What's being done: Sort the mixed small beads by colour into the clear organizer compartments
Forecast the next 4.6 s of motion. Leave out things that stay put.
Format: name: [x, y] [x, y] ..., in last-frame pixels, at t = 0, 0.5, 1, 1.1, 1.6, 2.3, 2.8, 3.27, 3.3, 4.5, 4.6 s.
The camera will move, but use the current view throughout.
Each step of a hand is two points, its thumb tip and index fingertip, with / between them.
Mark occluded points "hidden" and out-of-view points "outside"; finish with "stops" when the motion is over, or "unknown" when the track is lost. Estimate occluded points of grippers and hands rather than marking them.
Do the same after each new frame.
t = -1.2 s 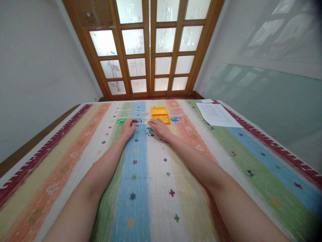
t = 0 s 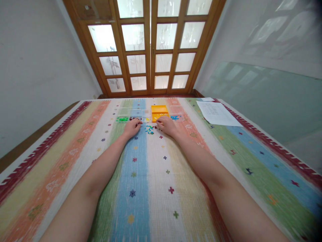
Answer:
small blue bead: hidden hidden [156, 121] [159, 118] [164, 116] hidden hidden hidden hidden hidden hidden
small blue bead: hidden hidden hidden hidden hidden hidden [152, 125] [165, 116] [165, 115] hidden hidden
left hand: [140, 125]/[143, 124] [141, 125]/[144, 125] [141, 125]/[144, 126] [141, 125]/[144, 125] [140, 125]/[144, 126] [141, 126]/[144, 126] [141, 125]/[144, 126] [141, 126]/[143, 126] [141, 126]/[144, 126] [148, 133]/[150, 133] [148, 133]/[149, 133]
right hand: [157, 123]/[156, 124] [151, 131]/[150, 130] [157, 123]/[155, 123] [160, 121]/[158, 120] [165, 118]/[162, 115] [151, 130]/[148, 130] [153, 126]/[152, 127] [166, 117]/[164, 116] [166, 117]/[164, 116] [162, 120]/[159, 118] [162, 120]/[159, 118]

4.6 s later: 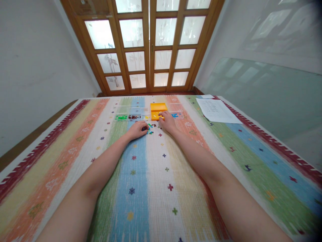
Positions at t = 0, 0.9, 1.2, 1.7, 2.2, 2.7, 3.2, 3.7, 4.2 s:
small green bead: hidden [135, 117] [123, 115] [119, 114] hidden hidden hidden hidden hidden
left hand: [147, 131]/[149, 131] [133, 119]/[136, 117] [122, 116]/[124, 114] [119, 116]/[120, 114] [118, 116]/[116, 112] [130, 118]/[133, 118] [140, 124]/[142, 124] [147, 128]/[151, 125] [146, 128]/[151, 126]
right hand: [161, 118]/[158, 116] [160, 118]/[157, 118] [159, 119]/[157, 119] [159, 119]/[156, 119] [158, 119]/[156, 119] [153, 127]/[152, 127] [152, 125]/[152, 126] [172, 112]/[170, 113] [174, 112]/[173, 111]

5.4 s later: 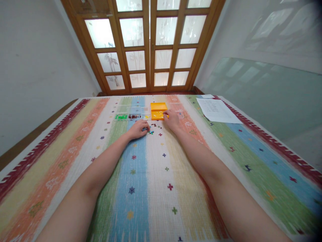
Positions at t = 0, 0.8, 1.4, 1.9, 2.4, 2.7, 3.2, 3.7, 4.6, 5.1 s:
small green bead: hidden hidden [149, 130] [124, 114] [117, 116] [117, 116] hidden hidden hidden hidden
left hand: [148, 131]/[149, 132] [148, 133]/[149, 133] [149, 132]/[150, 132] [125, 115]/[125, 115] [118, 117]/[118, 117] [117, 117]/[118, 116] [120, 117]/[121, 116] [138, 122]/[140, 122] [142, 126]/[145, 126] [139, 123]/[141, 124]
right hand: [165, 115]/[163, 115] [165, 115]/[163, 116] [164, 115]/[162, 116] [152, 128]/[150, 129] [149, 134]/[148, 134] [150, 131]/[148, 132] [149, 133]/[148, 134] [159, 118]/[158, 118] [153, 123]/[151, 123] [145, 133]/[142, 128]

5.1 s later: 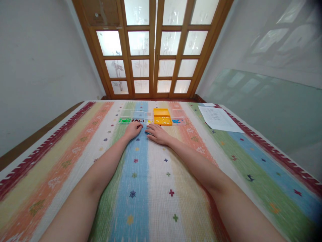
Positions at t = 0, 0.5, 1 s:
right hand: [148, 137]/[145, 132] [148, 138]/[144, 135] [147, 141]/[145, 139]

